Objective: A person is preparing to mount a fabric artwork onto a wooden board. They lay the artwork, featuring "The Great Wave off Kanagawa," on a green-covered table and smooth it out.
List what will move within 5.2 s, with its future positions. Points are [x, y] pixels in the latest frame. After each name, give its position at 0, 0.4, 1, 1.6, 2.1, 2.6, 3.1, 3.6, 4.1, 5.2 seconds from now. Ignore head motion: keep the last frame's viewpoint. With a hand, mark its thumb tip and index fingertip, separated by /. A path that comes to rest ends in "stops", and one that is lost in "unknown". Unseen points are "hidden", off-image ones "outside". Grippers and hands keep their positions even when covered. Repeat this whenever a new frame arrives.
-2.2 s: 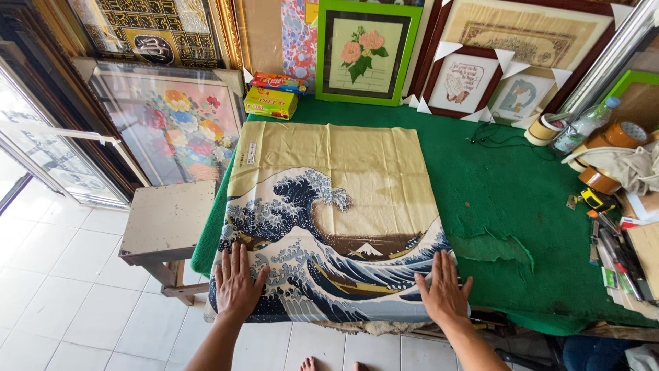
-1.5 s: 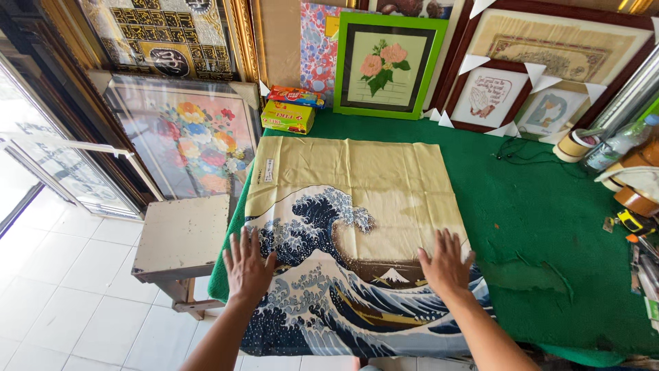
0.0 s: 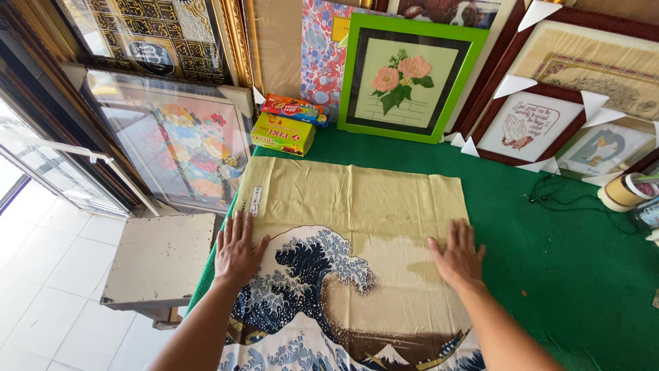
Great Wave print fabric: [348, 278] [346, 273] [347, 274] [345, 272] [346, 292] [345, 302] [350, 291] [349, 307] [352, 299] [321, 319]
left hand: [269, 234]/[249, 214] [264, 208]/[243, 189] [280, 186]/[262, 173] [326, 238]/[323, 206] [305, 355]/[295, 315] outside outside outside outside [98, 314]/[98, 328]
right hand: [430, 239]/[452, 223] [440, 216]/[465, 204] [430, 195]/[450, 182] [380, 241]/[384, 220] [356, 350]/[362, 316] outside outside outside outside [551, 281]/[542, 284]

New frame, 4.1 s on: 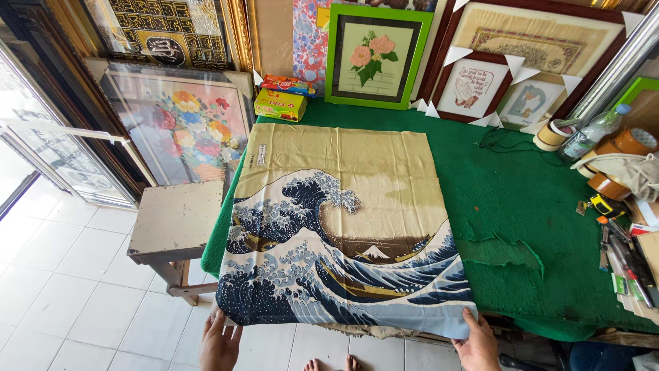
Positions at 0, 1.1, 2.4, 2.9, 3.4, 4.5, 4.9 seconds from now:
Great Wave print fabric: [342, 222] [318, 198] [254, 136] [311, 203] [318, 207] [338, 217] [346, 144]
brown wooden board: hidden [339, 266] [339, 266] [339, 266] [446, 175] [387, 243] [387, 243]
left hand: [220, 311]/[214, 310] [152, 207]/[152, 219] [264, 255]/[274, 276] unknown
right hand: [466, 306]/[470, 307] [472, 156]/[469, 163] [308, 9]/[314, 16] [361, 93]/[371, 88] [419, 148]/[423, 148] [462, 289]/[462, 294] [524, 110]/[525, 114]

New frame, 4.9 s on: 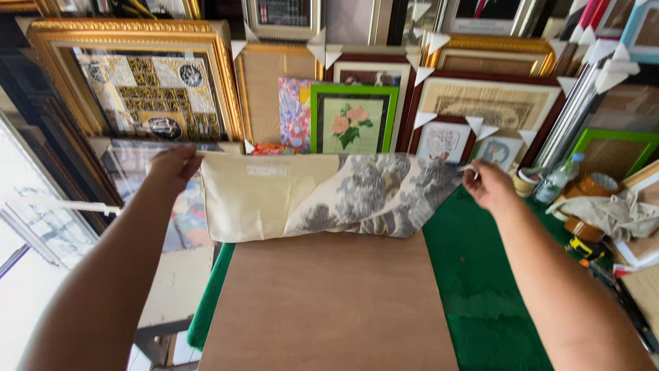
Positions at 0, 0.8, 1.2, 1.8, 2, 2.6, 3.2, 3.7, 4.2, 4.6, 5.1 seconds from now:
Great Wave print fabric: [324, 196] [333, 136] [339, 203] [330, 257] [332, 264] [330, 272] stops
left hand: [197, 148]/[191, 143] [176, 125]/[167, 126] [196, 230]/[182, 231] [197, 342]/[184, 342] [191, 356]/[177, 358] [183, 369]/[168, 370] [191, 369]/outside [198, 368]/outside outside outside outside
right hand: [474, 159]/[475, 162] [520, 127]/[521, 125] [479, 233]/[487, 230] [461, 339]/[469, 342] [463, 354]/[468, 360] outside outside outside outside outside outside

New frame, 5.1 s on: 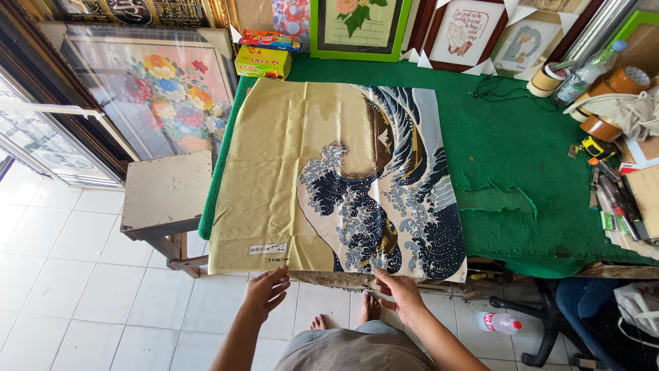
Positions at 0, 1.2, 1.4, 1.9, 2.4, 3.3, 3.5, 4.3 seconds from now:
left hand: [286, 266]/[285, 273] [235, 267]/[235, 273] [236, 267]/[236, 274] [213, 265]/[208, 273] [206, 264]/[204, 266] [201, 240]/[180, 240] [267, 211]/[250, 189] [251, 195]/[230, 175]
right hand: [377, 270]/[378, 279] [389, 270]/[389, 282] [391, 270]/[390, 282] [445, 269]/[445, 280] [464, 268]/[467, 273] [454, 242]/[470, 230] [416, 216]/[435, 196] [410, 181]/[427, 162]

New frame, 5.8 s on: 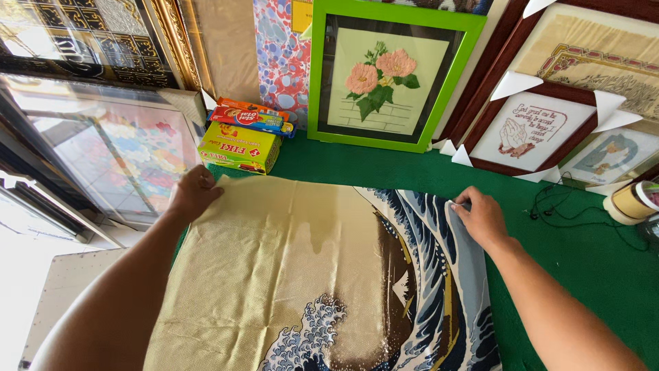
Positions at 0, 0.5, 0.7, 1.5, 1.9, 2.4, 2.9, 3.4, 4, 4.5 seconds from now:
Great Wave print fabric: [332, 304] [326, 299] [327, 302] [328, 298] [319, 310] [321, 355] [328, 356] [326, 353] [323, 355] [320, 358]
left hand: [219, 192]/[212, 183] [258, 205]/[257, 183] [221, 198]/[211, 177] [206, 209]/[185, 193] [248, 314]/[233, 278] outside outside outside outside outside
right hand: [454, 208]/[457, 201] [388, 224]/[391, 200] [429, 218]/[438, 199] [419, 219]/[433, 201] [378, 305]/[389, 270] outside outside outside outside outside

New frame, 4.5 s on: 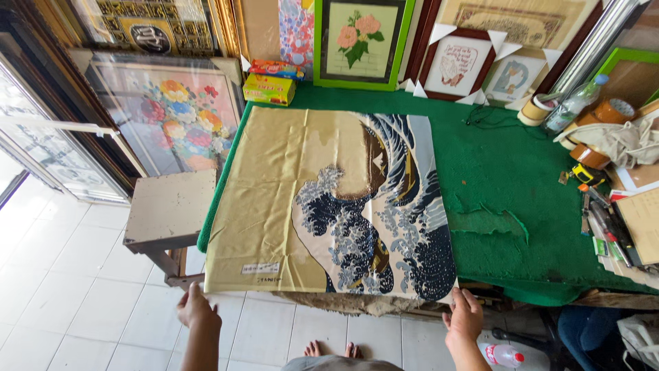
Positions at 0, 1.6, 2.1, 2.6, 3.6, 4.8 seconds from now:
left hand: [197, 281]/[192, 288] [224, 281]/[217, 271] [225, 283]/[214, 273] [223, 285]/[216, 272] [205, 283]/[206, 281] [187, 286]/[191, 288]
right hand: [455, 287]/[461, 287] [436, 298]/[426, 296] unknown

